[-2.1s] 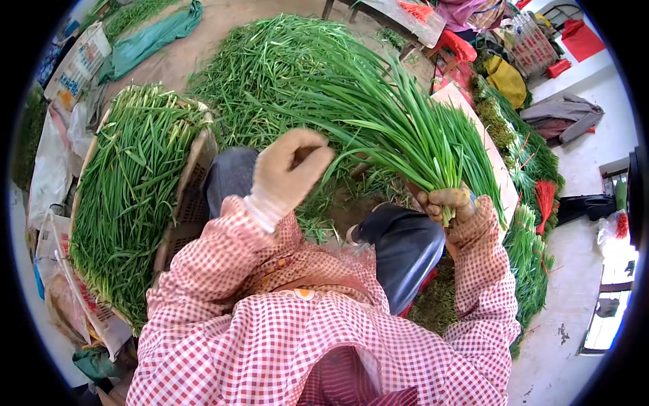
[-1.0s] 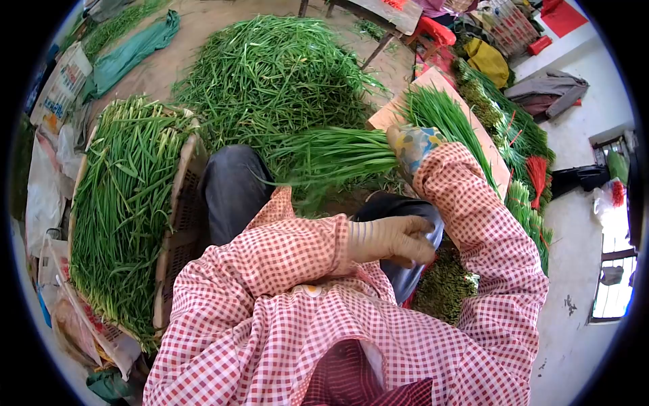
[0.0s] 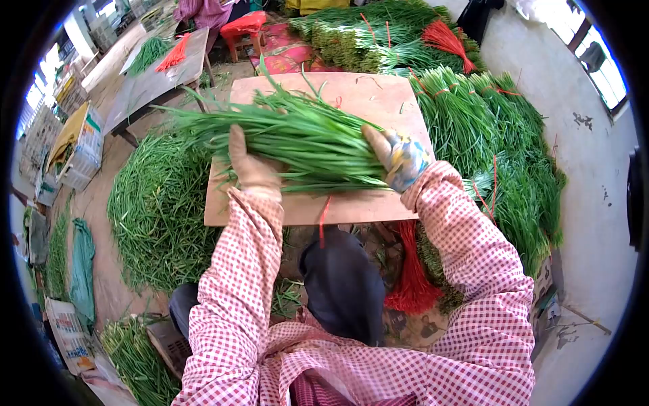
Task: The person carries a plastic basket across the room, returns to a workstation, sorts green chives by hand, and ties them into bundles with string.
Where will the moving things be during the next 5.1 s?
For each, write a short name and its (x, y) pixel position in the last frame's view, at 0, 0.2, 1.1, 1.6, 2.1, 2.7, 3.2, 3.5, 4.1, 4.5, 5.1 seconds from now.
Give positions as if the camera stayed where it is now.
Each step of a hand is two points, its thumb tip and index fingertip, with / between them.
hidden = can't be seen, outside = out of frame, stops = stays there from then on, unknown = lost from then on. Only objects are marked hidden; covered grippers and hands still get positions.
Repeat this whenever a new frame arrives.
bunch of green chives: (294, 137) (306, 140) (310, 143) (325, 148) (320, 145) (295, 141) (286, 147) (298, 151) (299, 148) (311, 152) (315, 155)
left hand: (231, 127)/(254, 113) (197, 105)/(207, 106) (363, 187)/(369, 127) (364, 185)/(368, 130) (366, 185)/(364, 129) (365, 182)/(360, 134) (358, 171)/(361, 144) (267, 160)/(264, 152) (234, 129)/(231, 127) (297, 124)/(295, 99) (345, 180)/(347, 133)
right hand: (384, 153)/(364, 128) (382, 142)/(385, 131) (385, 171)/(378, 139) (428, 165)/(434, 147) (403, 132)/(406, 113) (367, 169)/(363, 127) (367, 180)/(362, 127) (362, 176)/(362, 126) (363, 176)/(362, 128) (366, 176)/(364, 130) (367, 180)/(358, 133)

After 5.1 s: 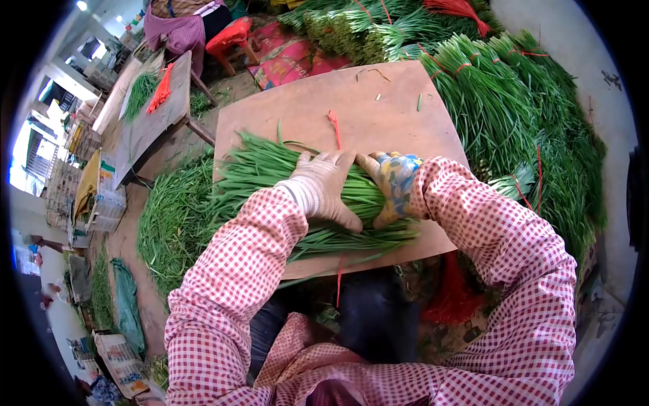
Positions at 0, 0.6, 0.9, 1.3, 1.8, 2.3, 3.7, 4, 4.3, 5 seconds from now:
bunch of green chives: (314, 198) (309, 196) (293, 194) (302, 200) (297, 205) (307, 196) (308, 199) (304, 199) (303, 206) (305, 198)
red tying string: (340, 274) (340, 274) (349, 276) (354, 276) (342, 274) (346, 261) (369, 244) (377, 220) (386, 192) (376, 202)
left hand: (355, 224)/(351, 158) (356, 223)/(348, 160) (356, 222)/(347, 158) (355, 223)/(345, 162) (354, 223)/(354, 171) (357, 215)/(358, 156) (357, 227)/(354, 159) stops
right hand: (382, 221)/(365, 156) (357, 152)/(360, 131) (330, 122)/(346, 112) (379, 118)/(383, 115) (354, 200)/(354, 164) (374, 222)/(365, 155) (372, 276)/(362, 266) (374, 215)/(366, 190) (389, 216)/(386, 158) (358, 188)/(368, 159)

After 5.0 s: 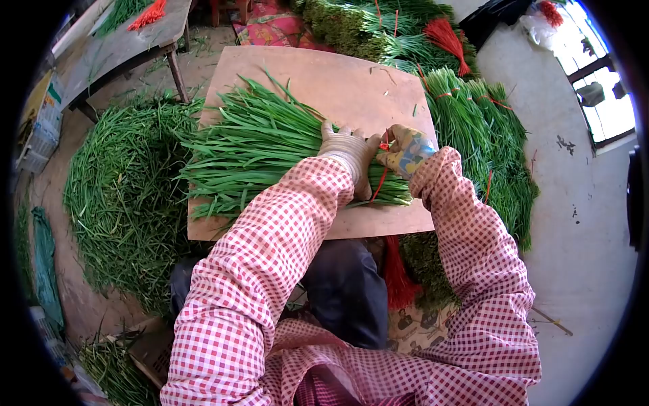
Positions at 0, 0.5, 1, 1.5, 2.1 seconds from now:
bunch of green chives: (323, 159) (326, 154) (346, 145) (339, 155) (341, 171)
red tying string: (382, 178) (378, 170) (375, 178) (373, 185) (388, 198)
right hand: (380, 161)/(387, 140) (371, 202)/(374, 191) (406, 144)/(399, 142) (359, 238)/(358, 234) (420, 153)/(412, 159)

